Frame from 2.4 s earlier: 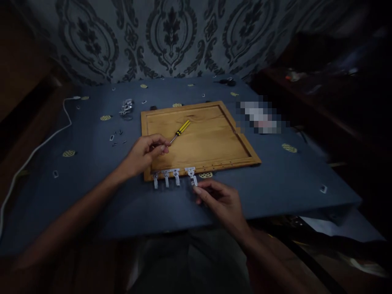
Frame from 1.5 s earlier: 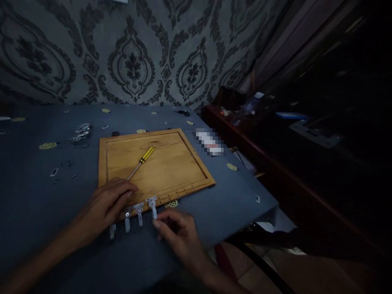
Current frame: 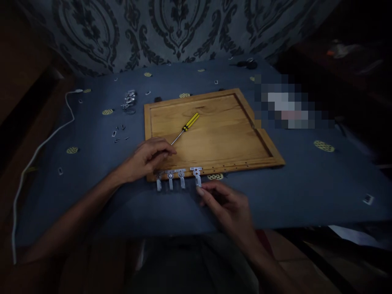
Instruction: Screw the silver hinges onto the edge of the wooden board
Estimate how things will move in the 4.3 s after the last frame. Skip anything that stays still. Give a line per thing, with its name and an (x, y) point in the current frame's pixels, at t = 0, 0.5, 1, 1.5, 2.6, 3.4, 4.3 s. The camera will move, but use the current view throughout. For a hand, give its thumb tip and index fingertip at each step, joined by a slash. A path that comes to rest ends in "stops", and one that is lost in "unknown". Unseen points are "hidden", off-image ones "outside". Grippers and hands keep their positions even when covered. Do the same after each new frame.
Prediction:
left hand: (169, 153)/(175, 156) (181, 166)/(187, 167) (186, 169)/(187, 169) (193, 195)/(190, 173) (195, 186)/(191, 175) (196, 186)/(191, 176) (198, 185)/(192, 174)

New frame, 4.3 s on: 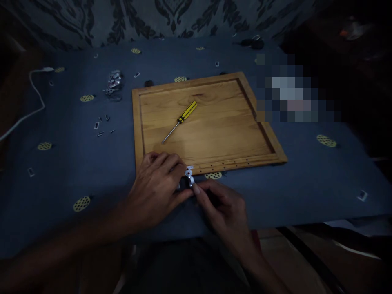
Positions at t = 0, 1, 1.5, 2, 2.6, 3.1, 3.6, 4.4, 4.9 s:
small screw: hidden hidden hidden hidden (130, 118) (195, 165) (189, 169) stops
left hand: (195, 186)/(188, 173) (195, 192)/(189, 167) (198, 192)/(189, 168) (199, 190)/(193, 159) (194, 188)/(187, 171) (192, 187)/(186, 173) (192, 188)/(186, 173) (192, 187)/(184, 176) (192, 186)/(184, 176)
right hand: (193, 185)/(193, 198) (188, 160)/(187, 161) (110, 134)/(110, 131) (114, 144)/(112, 134) (131, 120)/(126, 121) (194, 165)/(193, 165) (191, 169)/(187, 170) (192, 170)/(190, 174) (192, 170)/(189, 177)

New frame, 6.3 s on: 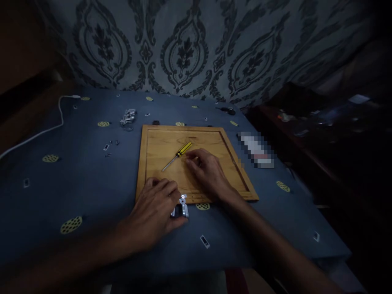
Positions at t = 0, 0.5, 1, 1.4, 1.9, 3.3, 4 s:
yellow and black screwdriver: (179, 154) (181, 157) (216, 155) (209, 172) (203, 174) (202, 183) (204, 188)
right hand: (188, 160)/(185, 155) (180, 149)/(182, 150) (213, 150)/(226, 140) (202, 170)/(201, 165) (196, 173)/(197, 173) (204, 177)/(198, 170) (207, 180)/(212, 175)

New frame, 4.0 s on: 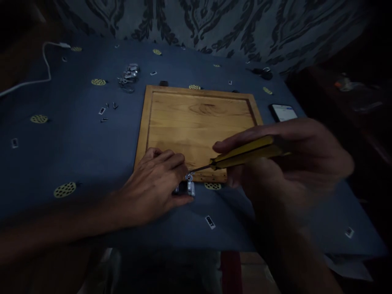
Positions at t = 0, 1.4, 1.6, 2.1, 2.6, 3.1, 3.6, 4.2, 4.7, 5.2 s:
yellow and black screwdriver: (233, 158) (225, 161) (225, 162) (224, 161) (225, 160) (248, 157) (232, 157) (221, 161) (214, 160) (232, 158)
right hand: (235, 147)/(249, 138) (241, 143)/(233, 124) (232, 149)/(248, 135) (246, 142)/(242, 130) (237, 144)/(237, 130) (292, 119)/(265, 124) (259, 133)/(247, 127) (239, 148)/(235, 128) (225, 153)/(227, 131) (233, 149)/(267, 140)

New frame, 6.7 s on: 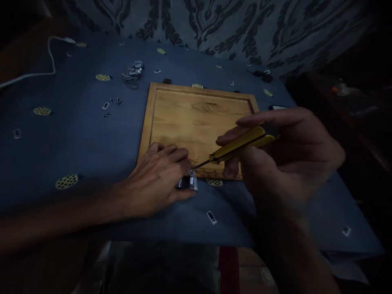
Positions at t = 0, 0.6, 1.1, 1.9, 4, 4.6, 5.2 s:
yellow and black screwdriver: (228, 149) (229, 148) (247, 119) (207, 133) stops
small screw: hidden hidden hidden hidden (156, 89) (195, 169) (195, 172)
right hand: (230, 144)/(246, 118) (234, 139)/(232, 123) (283, 96)/(276, 107) unknown

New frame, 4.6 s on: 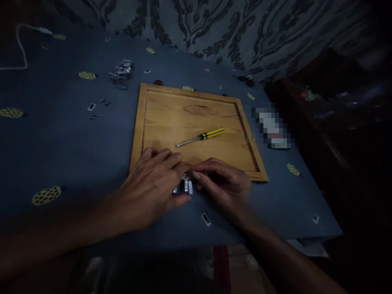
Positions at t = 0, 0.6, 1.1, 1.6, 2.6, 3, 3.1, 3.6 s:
right hand: (190, 172)/(189, 171) (190, 178)/(185, 179) (193, 181)/(187, 184) (193, 181)/(184, 181) (195, 183)/(185, 181) (193, 181)/(178, 180) (192, 181)/(179, 180) (215, 149)/(211, 136)

